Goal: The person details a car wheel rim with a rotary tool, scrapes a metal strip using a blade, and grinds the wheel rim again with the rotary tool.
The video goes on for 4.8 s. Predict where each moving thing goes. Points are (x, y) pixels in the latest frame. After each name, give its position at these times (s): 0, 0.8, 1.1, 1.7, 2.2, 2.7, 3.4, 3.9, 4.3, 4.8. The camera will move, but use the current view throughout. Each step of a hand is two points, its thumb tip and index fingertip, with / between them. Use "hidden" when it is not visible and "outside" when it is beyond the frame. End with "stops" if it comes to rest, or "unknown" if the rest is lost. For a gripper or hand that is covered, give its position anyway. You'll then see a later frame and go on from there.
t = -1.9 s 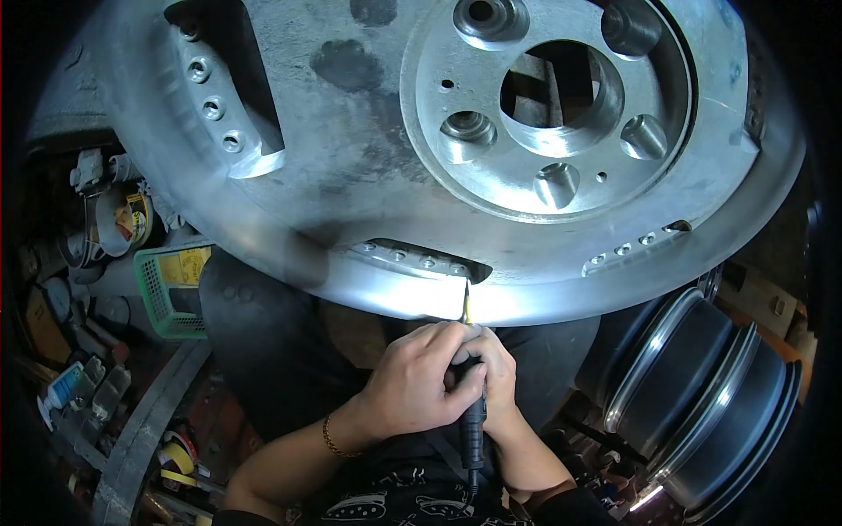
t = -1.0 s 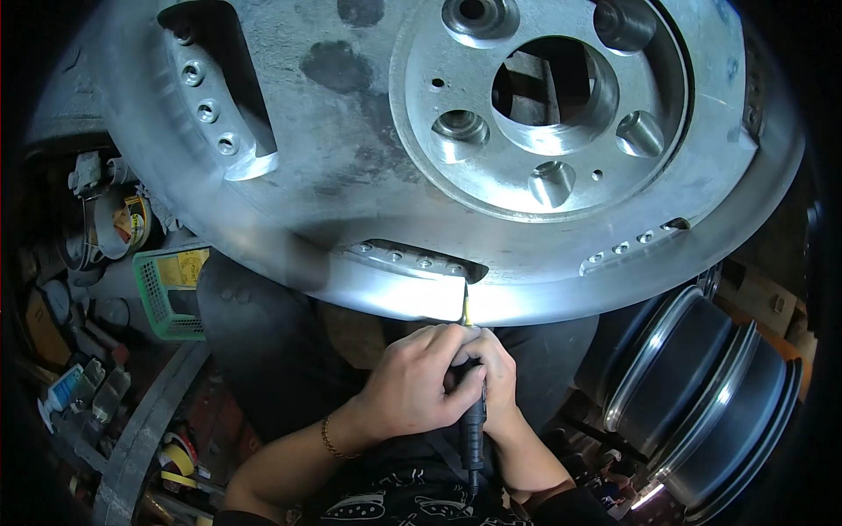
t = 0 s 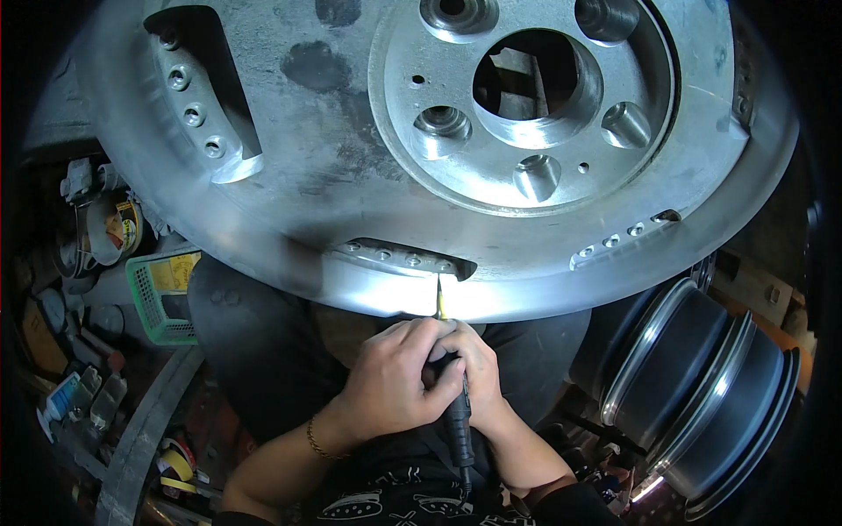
black rotary tool with yellow tip: (454, 384) (461, 383) (464, 385) (463, 386) (462, 386) (457, 381) (459, 382) (389, 414) (347, 438) (310, 416)
left hand: (456, 366)/(453, 330) (464, 366)/(459, 329) (470, 368)/(467, 330) (468, 370)/(467, 336) (465, 371)/(461, 333) (464, 366)/(460, 324) (463, 367)/(459, 330) (365, 388)/(383, 340) (379, 451)/(311, 352) (350, 406)/(301, 362)
right hand: (424, 372)/(435, 350) (430, 373)/(443, 352) (436, 372)/(450, 355) (438, 370)/(449, 353) (434, 373)/(446, 356) (431, 371)/(444, 355) (431, 371)/(443, 356) (396, 399)/(382, 365) (359, 434)/(329, 381) (357, 394)/(332, 342)

